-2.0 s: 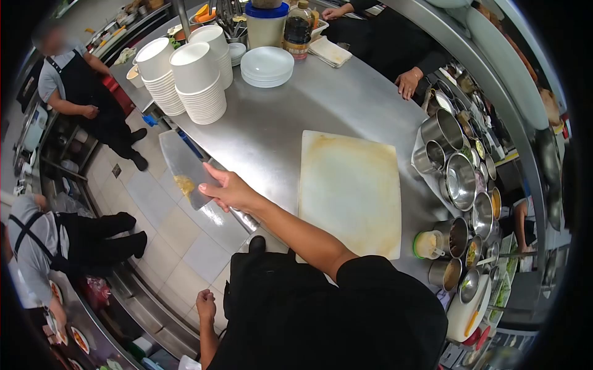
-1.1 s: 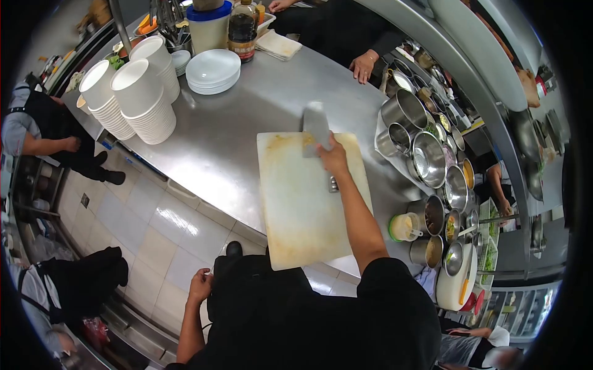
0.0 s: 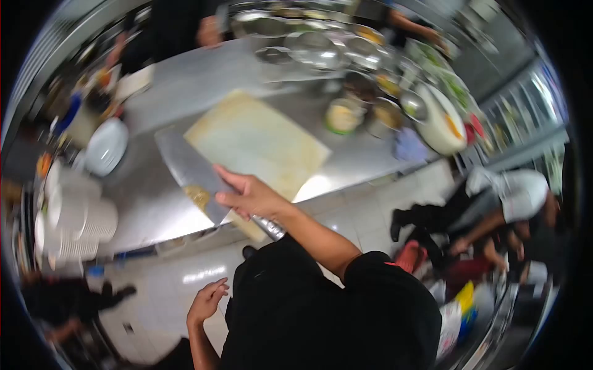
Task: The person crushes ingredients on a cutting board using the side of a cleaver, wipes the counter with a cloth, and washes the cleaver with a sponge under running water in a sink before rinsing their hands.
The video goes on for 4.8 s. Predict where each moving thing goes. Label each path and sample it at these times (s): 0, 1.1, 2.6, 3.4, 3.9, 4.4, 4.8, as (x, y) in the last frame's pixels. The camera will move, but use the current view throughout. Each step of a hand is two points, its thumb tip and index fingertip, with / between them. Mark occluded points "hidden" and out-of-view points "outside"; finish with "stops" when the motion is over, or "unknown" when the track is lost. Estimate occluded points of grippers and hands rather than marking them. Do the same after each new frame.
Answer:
steel cleaver: (202, 181) (436, 214) (310, 169) (316, 180) (330, 186) (322, 178) (324, 180)
purple cloth: (409, 146) (407, 149) (183, 139) (141, 179) (161, 123) (193, 123) (175, 113)
left hand: (226, 290)/(228, 279) (405, 164)/(405, 158) (182, 141)/(175, 129) (141, 177)/(137, 175) (165, 124)/(160, 112) (196, 128)/(192, 114) (177, 115)/(173, 108)
right hand: (219, 199)/(217, 168) (435, 233)/(441, 222) (309, 190)/(324, 166) (319, 199)/(330, 177) (332, 206)/(344, 186) (325, 199)/(337, 181) (326, 198)/(339, 181)

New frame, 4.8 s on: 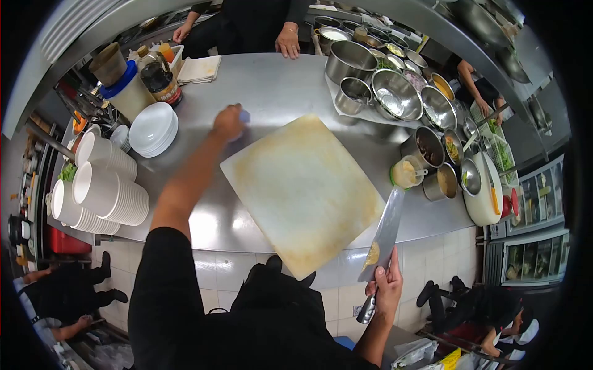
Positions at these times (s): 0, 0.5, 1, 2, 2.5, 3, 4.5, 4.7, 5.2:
steel cleaver: (381, 245) (405, 266) (431, 306) (435, 320) (454, 301) (477, 279) (507, 222) (507, 206) (507, 171)
purple cloth: (240, 120) (297, 172) (407, 249) (407, 232) (432, 253) (472, 215) hidden hidden hidden
left hand: (241, 123)/(239, 113) (301, 174)/(297, 163) (412, 252)/(408, 241) (411, 231)/(408, 222) (433, 254)/(433, 247) (467, 220)/(473, 210) (522, 235)/(522, 227) (521, 225)/(521, 217) (524, 200)/(522, 194)
right hand: (380, 265)/(392, 247) (400, 285)/(411, 270) (427, 317)/(431, 310) (434, 327)/(432, 325) (454, 307)/(452, 306) (476, 284)/(473, 284) (507, 225)/(506, 226) (508, 209)/(507, 211) (508, 174)/(507, 175)

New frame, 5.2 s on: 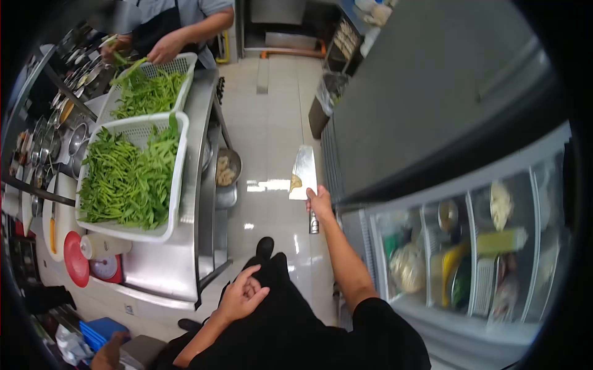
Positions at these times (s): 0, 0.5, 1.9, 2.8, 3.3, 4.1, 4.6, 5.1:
steel cleaver: (305, 179) (313, 83) outside outside (275, 2) outside outside outside
left hand: (266, 291)/(258, 270) (291, 131)/(291, 128) outside outside outside outside outside outside
right hand: (307, 188)/(308, 190) (315, 88)/(316, 91) outside outside (275, 5)/(277, 6) outside outside outside

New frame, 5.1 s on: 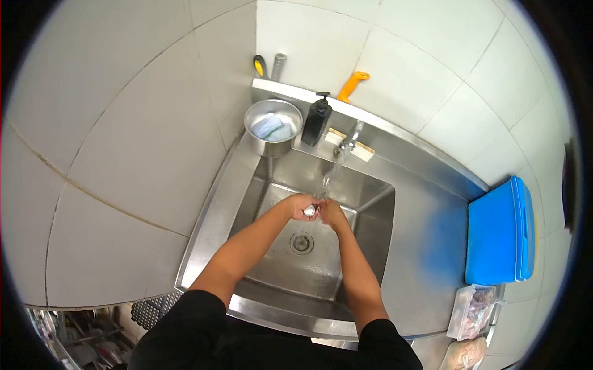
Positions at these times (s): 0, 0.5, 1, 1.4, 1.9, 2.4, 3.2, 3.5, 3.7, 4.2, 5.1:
steel cleaver: (312, 209) (290, 206) (277, 219) (302, 226) (326, 237) (321, 232) (330, 233) (333, 240) (339, 246) (335, 241) (318, 254)
blue and green sponge: (267, 126) (260, 127) (279, 121) (312, 248) (325, 258) (313, 253) (319, 266) (326, 269) (334, 275) (328, 260) (346, 236)
left hand: (321, 201)/(322, 206) (294, 217)/(292, 220) (279, 231)/(279, 237) (305, 247)/(305, 252) (318, 261)/(315, 260) (298, 250)/(300, 250) (321, 243)/(323, 251) (325, 245)/(325, 252) (328, 248)/(330, 252) (326, 277)/(326, 272) (296, 285)/(297, 278)
right hand: (321, 202)/(317, 204) (260, 127)/(259, 115) (281, 131)/(291, 121) (323, 249)/(317, 247) (334, 251)/(322, 248) (312, 247)/(309, 247) (309, 272)/(314, 266) (319, 278)/(322, 274) (326, 287)/(328, 277) (338, 253)/(325, 252) (347, 224)/(345, 230)

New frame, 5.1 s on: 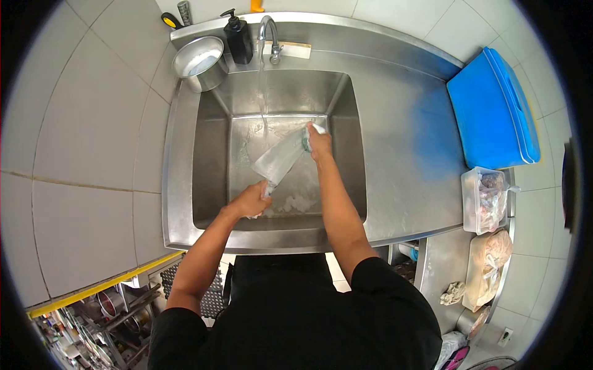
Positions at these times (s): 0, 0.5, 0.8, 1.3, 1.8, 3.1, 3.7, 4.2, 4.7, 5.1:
steel cleaver: (281, 160) (287, 163) (282, 163) (278, 159) (273, 163) (283, 161) (281, 153) (255, 168) (229, 98) (284, 103)
blue and green sponge: (311, 137) (307, 151) (303, 148) (262, 169) (314, 147) (310, 123) (269, 162) (202, 54) (200, 59) (200, 59)
left hand: (268, 200)/(269, 193) (282, 191)/(278, 186) (283, 190)/(279, 190) (277, 193)/(274, 189) (268, 197)/(261, 192) (281, 202)/(280, 197) (275, 188)/(271, 188) (259, 185)/(258, 187) (248, 139)/(245, 140) (261, 103)/(258, 105)
right hand: (305, 123)/(309, 131) (303, 160)/(305, 134) (299, 163)/(298, 145) (275, 179)/(259, 170) (318, 140)/(316, 137) (307, 124)/(302, 123) (273, 162)/(273, 148) (205, 47)/(211, 48) (236, 101)/(235, 100) (272, 98)/(272, 102)

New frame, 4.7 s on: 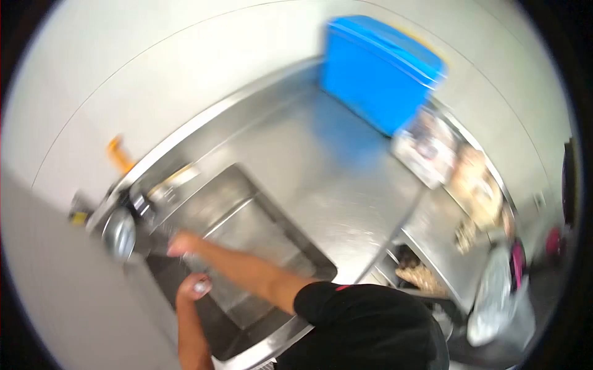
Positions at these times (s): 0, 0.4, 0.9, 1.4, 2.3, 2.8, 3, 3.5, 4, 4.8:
steel cleaver: (167, 253) (208, 226) (194, 235) (187, 239) (194, 251) (197, 257) (195, 259) (193, 254) (196, 262) (191, 252)
left hand: (205, 275)/(204, 277) (191, 241)/(191, 243) (185, 219)/(191, 227) (180, 232)/(181, 225) (199, 231)/(201, 235) (183, 268)/(188, 271) (168, 284)/(172, 283) (156, 319)/(157, 311) (214, 313)/(214, 301) (230, 303)/(230, 296)
right hand: (173, 252)/(172, 251) (196, 231)/(199, 232) (196, 228)/(194, 231) (189, 227)/(185, 230) (190, 237)/(188, 244) (202, 259)/(203, 260) (203, 255)/(202, 254) (193, 245)/(196, 242) (204, 256)/(214, 253) (205, 252)/(201, 250)

